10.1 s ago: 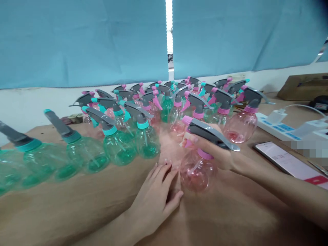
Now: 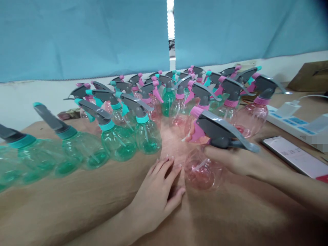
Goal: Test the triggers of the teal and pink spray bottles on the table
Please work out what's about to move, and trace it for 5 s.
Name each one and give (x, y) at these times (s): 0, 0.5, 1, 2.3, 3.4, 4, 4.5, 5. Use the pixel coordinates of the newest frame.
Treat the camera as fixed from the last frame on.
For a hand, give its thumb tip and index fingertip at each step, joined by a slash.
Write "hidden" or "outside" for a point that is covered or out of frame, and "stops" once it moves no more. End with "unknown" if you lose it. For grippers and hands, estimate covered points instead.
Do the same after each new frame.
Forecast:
pink spray bottle with grey head: hidden (209, 152) (206, 152) (182, 132) (174, 122) stops
pink spray bottle with grey head: (203, 109) (203, 109) (203, 109) (203, 109) (203, 109) (199, 116) (218, 134) (227, 185)
left hand: (181, 190)/(182, 168) (181, 190)/(182, 169) (182, 189)/(182, 169) (171, 195)/(172, 176) (169, 194)/(172, 175) (170, 193)/(174, 178) (182, 190)/(184, 172) (229, 214)/(205, 160)

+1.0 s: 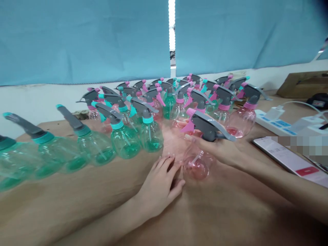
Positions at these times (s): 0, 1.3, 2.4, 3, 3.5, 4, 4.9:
pink spray bottle with grey head: (203, 146) (182, 132) (175, 123) stops
pink spray bottle with grey head: (200, 111) (200, 111) (200, 111) (197, 118) (213, 133) (219, 171) (213, 168)
left hand: (183, 182)/(182, 165) (173, 187)/(174, 171) (171, 186)/(174, 170) (172, 185)/(175, 172) (183, 181)/(184, 166) (223, 199)/(202, 155) unknown
right hand: (190, 138)/(194, 135) (178, 139)/(184, 125) (201, 126)/(202, 121) (192, 118)/(198, 110) (207, 137)/(211, 130) (223, 174)/(226, 168) (188, 149)/(186, 145)

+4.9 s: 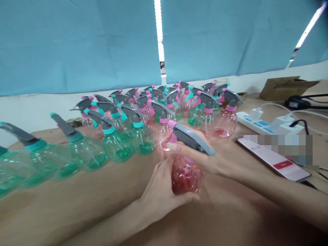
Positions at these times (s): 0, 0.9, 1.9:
pink spray bottle with grey head: (189, 164) (165, 140) (174, 147)
right hand: (169, 148)/(170, 146) (172, 140)/(182, 146) (173, 153)/(173, 155)

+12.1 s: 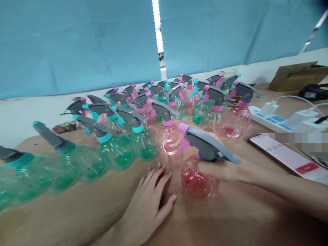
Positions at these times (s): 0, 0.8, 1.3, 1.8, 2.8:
pink spray bottle with grey head: (203, 165) (204, 168) (219, 144) (205, 125) (193, 121)
left hand: (171, 194)/(172, 175) (176, 191)/(177, 174) (190, 187)/(189, 170) (195, 185)/(195, 169) (194, 188)/(194, 170)
right hand: (195, 158)/(209, 158) (193, 183)/(186, 157) (211, 152)/(210, 134) (198, 128)/(206, 122) (185, 124)/(195, 118)

